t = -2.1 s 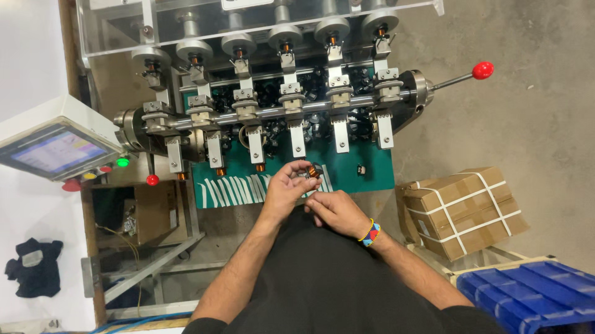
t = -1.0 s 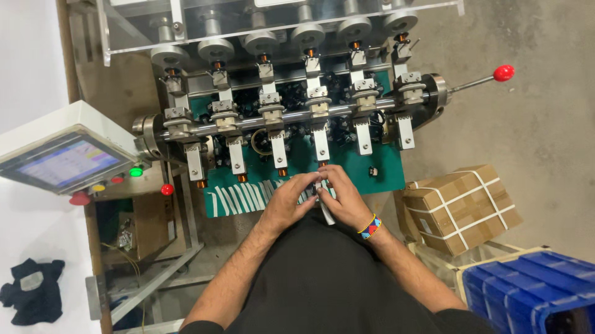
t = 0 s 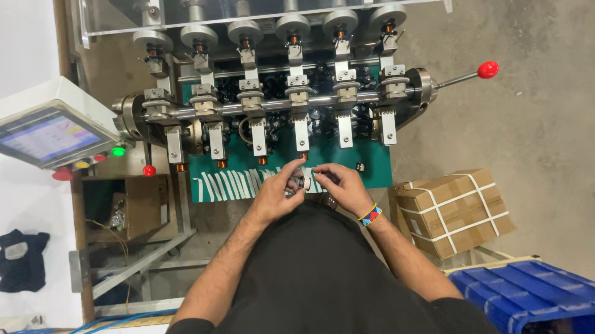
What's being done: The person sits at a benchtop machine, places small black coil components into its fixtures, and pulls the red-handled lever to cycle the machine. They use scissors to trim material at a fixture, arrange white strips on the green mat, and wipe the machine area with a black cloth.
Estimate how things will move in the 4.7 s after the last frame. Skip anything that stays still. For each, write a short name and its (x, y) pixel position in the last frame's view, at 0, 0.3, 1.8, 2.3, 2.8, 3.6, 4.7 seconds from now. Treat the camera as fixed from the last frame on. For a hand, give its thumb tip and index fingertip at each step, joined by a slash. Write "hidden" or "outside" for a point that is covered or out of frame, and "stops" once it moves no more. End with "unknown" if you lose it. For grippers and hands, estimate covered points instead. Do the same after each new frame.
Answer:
copper-wound coil: (301, 182) (304, 184) (344, 162) stops
copper-wound coil: (303, 155) (303, 155) (306, 156) (298, 185) (274, 172) (286, 174) (280, 174)
white tape strip: hidden hidden hidden hidden (304, 173) (319, 175) (289, 185)
left hand: (303, 192)/(303, 163) (306, 193)/(298, 162) (311, 172)/(313, 174) (291, 198)/(293, 172) (266, 176)/(277, 167) (285, 182)/(283, 169) (281, 183)/(280, 166)
right hand: (317, 177)/(316, 169) (311, 180)/(308, 173) (308, 156)/(298, 155) (304, 173)/(311, 195) (291, 190)/(290, 198) (313, 185)/(314, 181) (296, 197)/(293, 201)

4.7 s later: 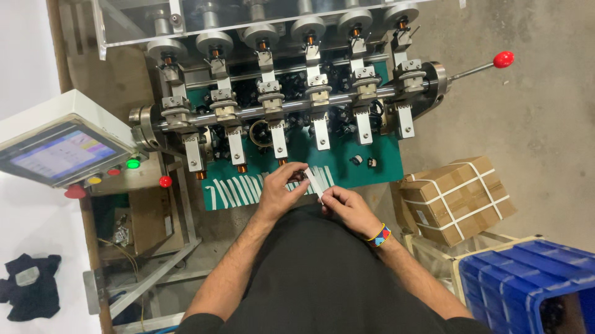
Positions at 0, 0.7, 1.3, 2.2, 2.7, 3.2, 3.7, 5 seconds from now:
copper-wound coil: (301, 174) (314, 183) (329, 185) (361, 165) stops
copper-wound coil: (283, 162) (283, 162) (283, 162) (283, 162) (292, 174) (313, 160) (333, 163) (315, 179)
white tape strip: (314, 184) (326, 180) hidden hidden hidden hidden hidden hidden
left hand: (307, 182)/(305, 166) (324, 193)/(322, 160) (339, 191)/(327, 171) (272, 170)/(275, 170) (276, 188)/(273, 168) (312, 166)/(311, 152) (332, 170)/(328, 154) (316, 185)/(319, 165)
right hand: (322, 195)/(318, 200) (336, 179)/(332, 173) (344, 199)/(338, 186) (296, 169)/(290, 161) (300, 171)/(297, 186) (340, 175)/(330, 187) (340, 183)/(339, 190) (322, 175)/(321, 164)

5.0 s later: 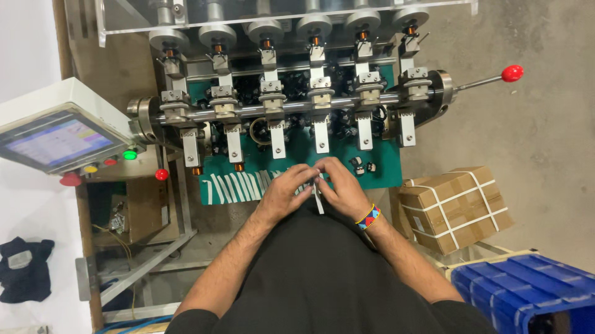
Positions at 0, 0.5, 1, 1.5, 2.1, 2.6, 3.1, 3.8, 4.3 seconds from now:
copper-wound coil: (311, 183) (326, 179) (313, 187) (310, 188) (344, 159) stops
copper-wound coil: (239, 167) (239, 167) (239, 167) (239, 167) (239, 167) (241, 173) (272, 175) (299, 174) (271, 190)
white tape strip: (318, 200) (323, 182) (313, 180) hidden hidden hidden hidden hidden hidden
left hand: (311, 189)/(316, 170) (322, 180)/(326, 174) (314, 200)/(315, 165) (300, 192)/(287, 180) (213, 175)/(210, 172) (240, 192)/(233, 176) (276, 181)/(276, 161) (299, 181)/(296, 166) (274, 197)/(269, 182)
right hand: (318, 179)/(318, 168) (344, 180)/(343, 176) (323, 186)/(321, 181) (306, 195)/(311, 189) (297, 182)/(296, 174) (246, 167)/(244, 181) (295, 178)/(289, 198) (298, 197)/(297, 202) (313, 166)/(312, 162)

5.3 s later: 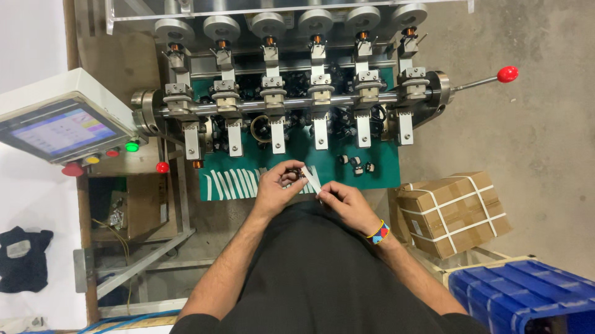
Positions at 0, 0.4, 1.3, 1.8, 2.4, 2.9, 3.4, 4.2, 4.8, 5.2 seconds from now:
copper-wound coil: (300, 173) (295, 184) (319, 183) (331, 175) (344, 168) stops
copper-wound coil: (197, 164) (197, 164) (197, 164) (197, 164) (199, 167) (251, 180) (292, 190) (271, 182) (268, 175) (274, 181)
white tape strip: (311, 180) (294, 185) hidden hidden hidden hidden hidden hidden hidden hidden
left hand: (304, 179)/(302, 164) (292, 186)/(298, 173) (302, 183)/(292, 174) (175, 158)/(176, 156) (199, 184)/(201, 183) (253, 189)/(255, 170) (289, 199)/(292, 183) (274, 189)/(269, 175) (274, 186)/(273, 170) (279, 191)/(277, 175)
right hand: (322, 192)/(320, 196) (306, 175)/(305, 169) (320, 188)/(320, 180) (315, 176)/(318, 167) (210, 163)/(208, 177) (267, 169)/(267, 193) (301, 176)/(304, 179) (310, 164)/(310, 158) (313, 170)/(312, 156) (308, 171)/(308, 170)

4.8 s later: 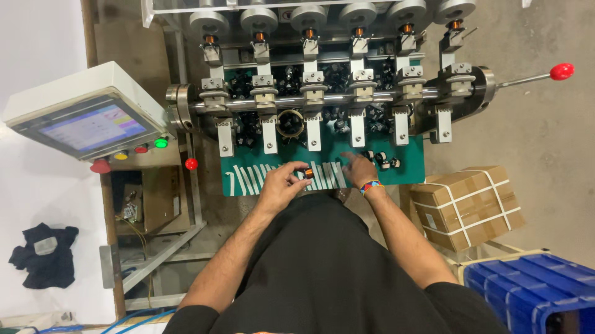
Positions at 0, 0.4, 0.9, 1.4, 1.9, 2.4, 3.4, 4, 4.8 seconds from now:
copper-wound coil: (307, 173) (312, 180) (349, 169) (336, 165) (308, 176) (332, 184) hidden hidden hidden
white tape strip: hidden (340, 175) (352, 183) (338, 172) (314, 174) (332, 180) hidden hidden hidden
left hand: (308, 183)/(306, 167) (312, 189)/(309, 172) (340, 176)/(347, 154) (327, 171)/(329, 158) (310, 187)/(310, 161) (330, 191)/(328, 159) (365, 142)/(368, 107) (367, 152)/(361, 120) (356, 138)/(358, 125)
right hand: (341, 166)/(340, 151) (337, 167)/(337, 166) (351, 171)/(350, 156) (352, 181)/(350, 181) (331, 170)/(331, 166) (337, 183)/(336, 176) (384, 203)/(387, 200) (389, 242)/(391, 241) (389, 248)/(393, 246)

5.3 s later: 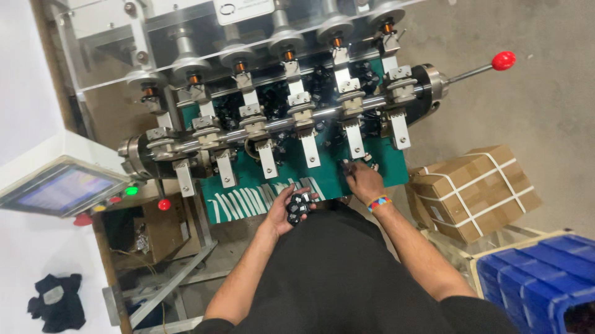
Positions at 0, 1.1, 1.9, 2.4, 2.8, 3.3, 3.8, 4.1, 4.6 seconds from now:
handful of black bobbins: (297, 206) (339, 195) (339, 186) (317, 194) (314, 204) (306, 206) (293, 210) (280, 200) (265, 214)
black plastic bobbin: hidden hidden hidden hidden hidden (315, 191) (318, 169) stops
black plastic bobbin: hidden hidden hidden hidden hidden hidden hidden (294, 188) (282, 182)
left hand: (291, 183)/(309, 186) (350, 189)/(352, 181) (351, 187)/(346, 172) (324, 184)/(315, 174) (322, 191)/(322, 176) (301, 181)/(313, 180) (299, 201)/(292, 188) (294, 196)/(292, 180) (271, 204)/(269, 189)
right hand: (344, 169)/(345, 164) (379, 169)/(375, 165) (384, 163)/(372, 165) (361, 166)/(355, 162) (359, 159)/(351, 162) (322, 196)/(318, 186) (325, 167)/(320, 167) (303, 190)/(298, 191) (285, 188)/(283, 182)

